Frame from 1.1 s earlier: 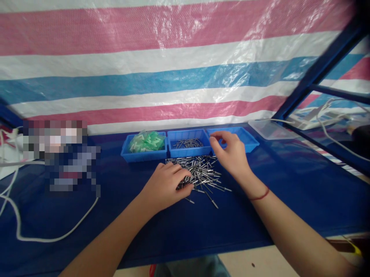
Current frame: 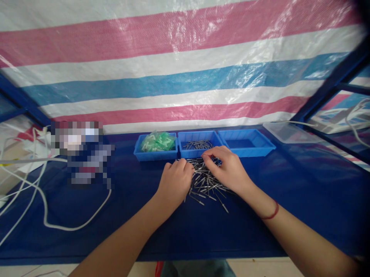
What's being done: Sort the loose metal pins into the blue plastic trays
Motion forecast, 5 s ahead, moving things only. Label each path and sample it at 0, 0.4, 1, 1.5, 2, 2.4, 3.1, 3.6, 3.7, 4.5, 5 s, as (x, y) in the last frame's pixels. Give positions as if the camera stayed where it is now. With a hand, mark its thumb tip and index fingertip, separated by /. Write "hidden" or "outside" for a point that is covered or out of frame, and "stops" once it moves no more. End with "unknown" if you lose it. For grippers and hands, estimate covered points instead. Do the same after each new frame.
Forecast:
thin metal pin: hidden hidden hidden hidden (199, 201) (202, 200) (196, 164) (196, 161) (196, 161) (242, 131) hidden
left hand: (192, 170)/(190, 172) (190, 163)/(193, 166) (193, 164)/(196, 165) (191, 162)/(192, 158) (192, 192)/(198, 189) (201, 199)/(199, 200) (194, 166)/(193, 160) (195, 162)/(193, 162) (194, 162)/(194, 161) (204, 185)/(203, 185) (204, 187)/(201, 187)
right hand: (204, 158)/(202, 160) (199, 161)/(199, 162) (202, 160)/(202, 163) (207, 156)/(205, 159) (238, 136)/(240, 131) (223, 144)/(220, 142) (199, 169)/(196, 171) (199, 166)/(197, 168) (200, 165)/(198, 167) (241, 132)/(239, 135) (224, 143)/(222, 140)

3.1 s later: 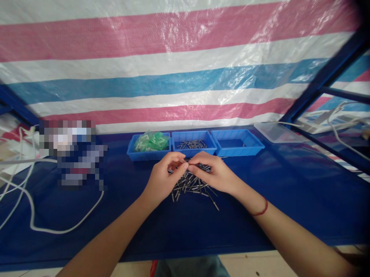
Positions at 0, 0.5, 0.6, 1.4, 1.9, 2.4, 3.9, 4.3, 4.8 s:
thin metal pin: (188, 163) (188, 161) (188, 160) (232, 132) hidden hidden hidden hidden hidden
thin metal pin: hidden hidden hidden hidden hidden (191, 163) (224, 133) hidden hidden
left hand: (186, 165)/(185, 160) (186, 161)/(186, 162) (186, 162)/(186, 161) (196, 184)/(195, 184) (196, 186)/(193, 186) (187, 167)/(191, 166) (197, 184)/(198, 185) (196, 188)/(195, 188) (181, 161)/(183, 161)
right hand: (190, 169)/(188, 170) (191, 165)/(189, 168) (192, 164)/(190, 166) (232, 133)/(230, 135) (215, 143)/(213, 140) (193, 167)/(195, 176) (227, 135)/(225, 139) (224, 139)/(222, 137) (195, 169)/(190, 164)

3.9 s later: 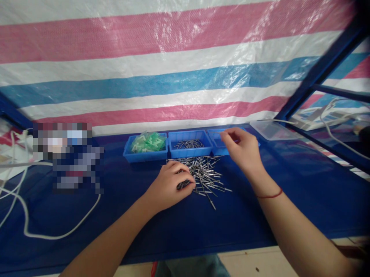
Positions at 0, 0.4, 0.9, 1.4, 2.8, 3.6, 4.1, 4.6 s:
left hand: (194, 185)/(194, 185) (193, 188)/(192, 188) (177, 162)/(179, 161) (185, 168)/(184, 168) (195, 193)/(197, 190) (182, 167)/(185, 169) (182, 164)/(181, 163) (180, 164)/(181, 163)
right hand: (222, 135)/(221, 138) (219, 138)/(218, 136) (191, 169)/(186, 164) (189, 163)/(189, 165) (228, 134)/(228, 135) (187, 171)/(188, 176) (187, 170)/(182, 171) (191, 160)/(189, 162)

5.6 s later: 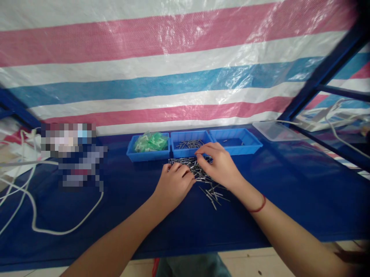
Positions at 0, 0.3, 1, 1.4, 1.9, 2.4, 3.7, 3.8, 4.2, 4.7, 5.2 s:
thin metal pin: hidden (188, 165) (188, 162) (191, 160) (222, 134) hidden hidden hidden hidden hidden hidden
thin metal pin: hidden hidden hidden hidden hidden hidden (188, 162) (187, 162) (191, 158) (221, 140) hidden
left hand: (195, 179)/(192, 180) (186, 168)/(185, 170) (184, 164)/(185, 163) (184, 164)/(185, 164) (188, 172)/(190, 172) (191, 181)/(194, 177) (185, 164)/(186, 162) (185, 163)/(186, 161) (186, 167)/(187, 162) (206, 197)/(214, 193) (204, 193)/(205, 193)
right hand: (201, 155)/(196, 157) (193, 165)/(191, 169) (191, 167)/(187, 168) (195, 162)/(193, 163) (225, 134)/(222, 137) (227, 134)/(225, 133) (190, 167)/(187, 170) (191, 166)/(188, 168) (197, 156)/(195, 159) (226, 136)/(228, 131) (207, 148)/(204, 146)

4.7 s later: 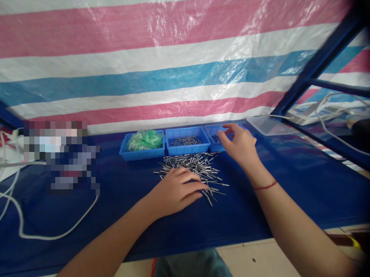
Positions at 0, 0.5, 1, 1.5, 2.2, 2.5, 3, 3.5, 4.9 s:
thin metal pin: hidden (201, 192) (188, 162) (184, 159) (185, 158) (183, 156) (216, 136) hidden hidden
left hand: (202, 195)/(209, 190) (199, 190)/(201, 190) (187, 168)/(187, 168) (182, 163)/(182, 162) (183, 164)/(184, 163) (182, 164)/(182, 161) (191, 180)/(192, 170) (192, 176)/(191, 176) (179, 161)/(181, 158)
right hand: (221, 132)/(222, 127) (202, 145)/(199, 143) (197, 164)/(186, 163) (188, 162)/(186, 163) (189, 159)/(185, 160) (192, 157)/(188, 160) (222, 133)/(224, 126) (199, 152)/(193, 152) (188, 158)/(184, 159)

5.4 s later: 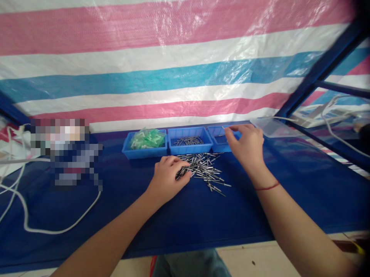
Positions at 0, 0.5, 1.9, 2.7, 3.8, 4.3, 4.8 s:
thin metal pin: hidden hidden (185, 164) (185, 156) (196, 139) hidden hidden
left hand: (190, 173)/(190, 167) (190, 178)/(188, 173) (183, 161)/(185, 163) (181, 160)/(183, 159) (182, 161)/(182, 153) (201, 187)/(205, 180) (204, 186)/(204, 186)
right hand: (227, 130)/(227, 131) (205, 144)/(202, 146) (186, 169)/(184, 168) (187, 158)/(187, 159) (204, 142)/(201, 145) (219, 134)/(217, 134) (203, 146)/(199, 147)

